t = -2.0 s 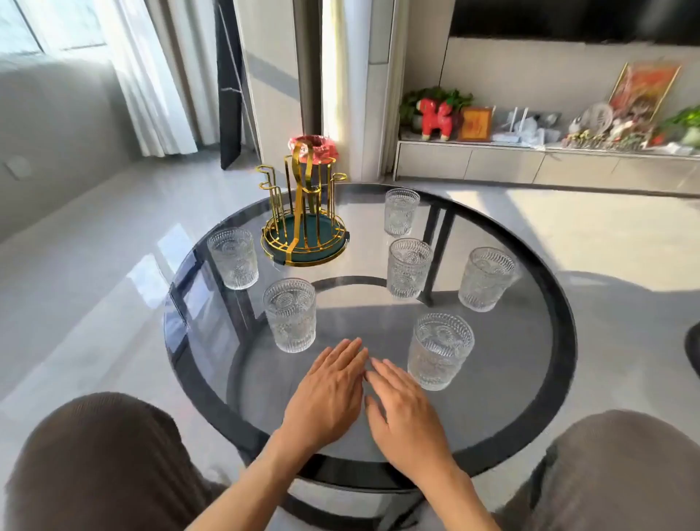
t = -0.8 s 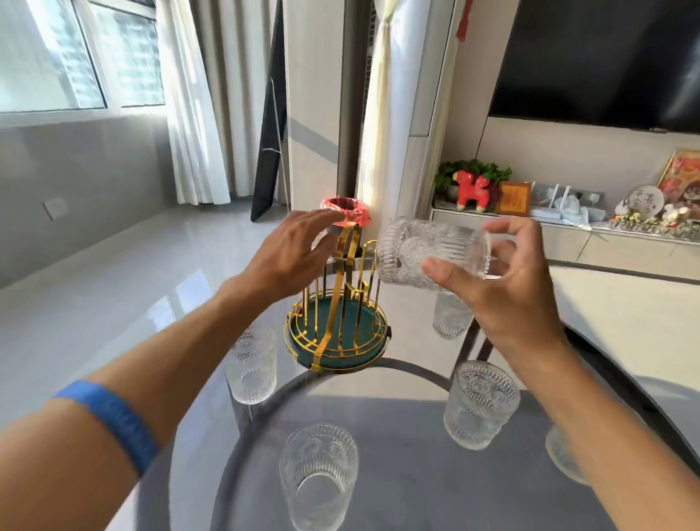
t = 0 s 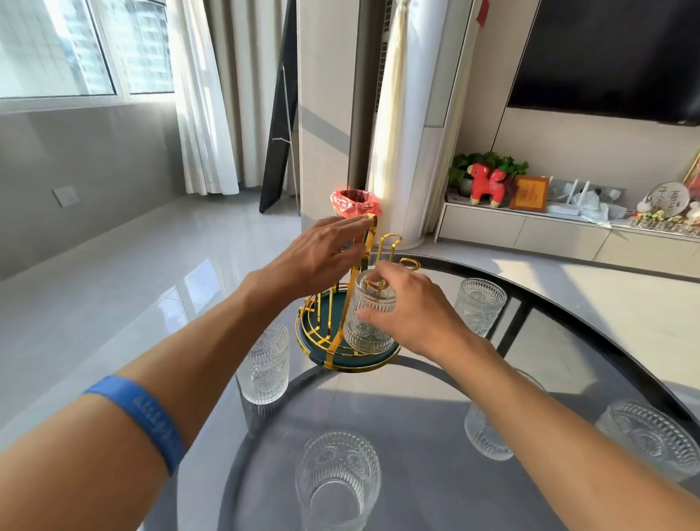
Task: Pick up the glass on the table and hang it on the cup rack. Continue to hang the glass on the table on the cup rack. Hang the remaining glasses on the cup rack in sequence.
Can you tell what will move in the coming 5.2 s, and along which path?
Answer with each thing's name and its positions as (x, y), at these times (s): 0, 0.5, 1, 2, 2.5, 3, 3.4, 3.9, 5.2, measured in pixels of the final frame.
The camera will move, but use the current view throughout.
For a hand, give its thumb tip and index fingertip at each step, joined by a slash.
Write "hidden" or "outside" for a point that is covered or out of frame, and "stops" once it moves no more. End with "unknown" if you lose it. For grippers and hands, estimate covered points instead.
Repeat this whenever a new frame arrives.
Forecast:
clear ribbed glass: (338, 482) (338, 482) (412, 427) (417, 287) stops
clear ribbed glass: (494, 425) (494, 425) (494, 425) (494, 425) (494, 425) (500, 437) (413, 351) (305, 251) (316, 297)
left hand: (365, 243)/(374, 220) outside/(393, 445) (428, 476)/(459, 392) (383, 233)/(380, 209) (402, 276)/(396, 237) (415, 413)/(426, 395) (392, 345)/(387, 339) (323, 259)/(300, 212) (288, 374)/(252, 321)
right hand: (355, 312)/(367, 285) (398, 443)/(400, 442) (428, 370)/(393, 383) (398, 296)/(407, 255) (445, 324)/(452, 293) (487, 455)/(488, 382) (428, 392)/(453, 325) (377, 243)/(368, 209) (360, 391)/(346, 365)

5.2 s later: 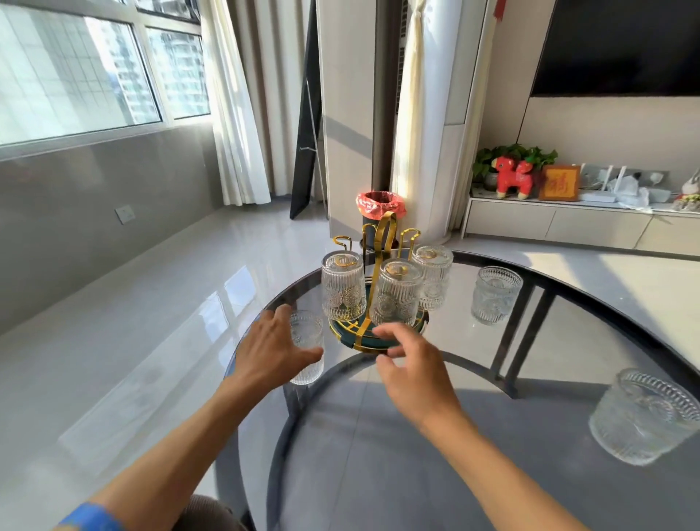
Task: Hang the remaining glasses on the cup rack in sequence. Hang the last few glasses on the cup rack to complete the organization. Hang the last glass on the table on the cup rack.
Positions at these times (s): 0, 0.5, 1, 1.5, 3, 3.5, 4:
clear ribbed glass: (303, 348) (399, 334) (468, 197) (422, 211) (411, 240) stops
clear ribbed glass: (643, 417) (643, 417) (643, 417) (643, 417) (643, 417) (559, 383) (342, 208)
left hand: (325, 349)/(293, 307) (424, 372)/(396, 296) (405, 206)/(390, 229) (393, 195)/(390, 222) (498, 435)/(488, 397) (499, 351)/(490, 355) (338, 187)/(317, 180)
right hand: (385, 359)/(373, 338) (421, 312)/(399, 328) (466, 174)/(495, 170) (410, 209)/(427, 188) (622, 421)/(616, 365) (537, 369)/(563, 340) (401, 222)/(403, 226)

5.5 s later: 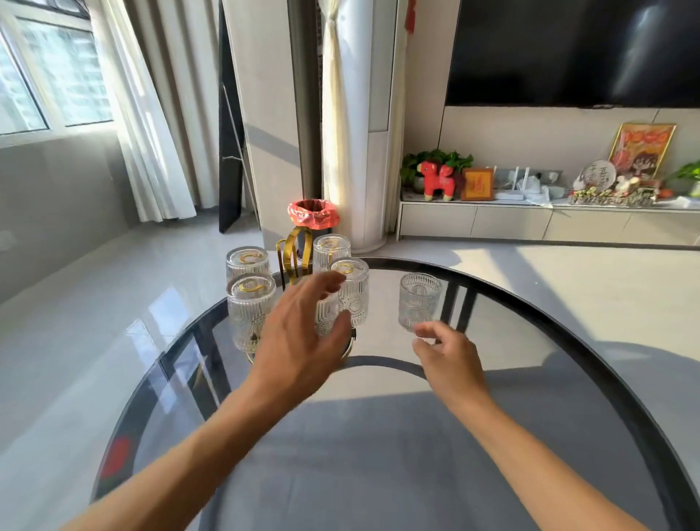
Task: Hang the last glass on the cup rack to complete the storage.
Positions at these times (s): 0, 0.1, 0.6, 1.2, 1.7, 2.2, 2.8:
clear ribbed glass: (419, 301) (419, 301) (419, 301) (422, 300) (305, 181) (277, 229) (287, 255)
left hand: (354, 319)/(353, 286) (387, 360)/(387, 322) (399, 395)/(389, 355) (395, 397)/(390, 372) (269, 271)/(267, 261) (265, 287)/(266, 290) (265, 288)/(266, 290)
right hand: (418, 340)/(413, 331) (433, 354)/(431, 339) (418, 341)/(447, 309) (406, 313)/(434, 282) (287, 174)/(329, 147) (267, 237)/(272, 200) (276, 248)/(292, 230)

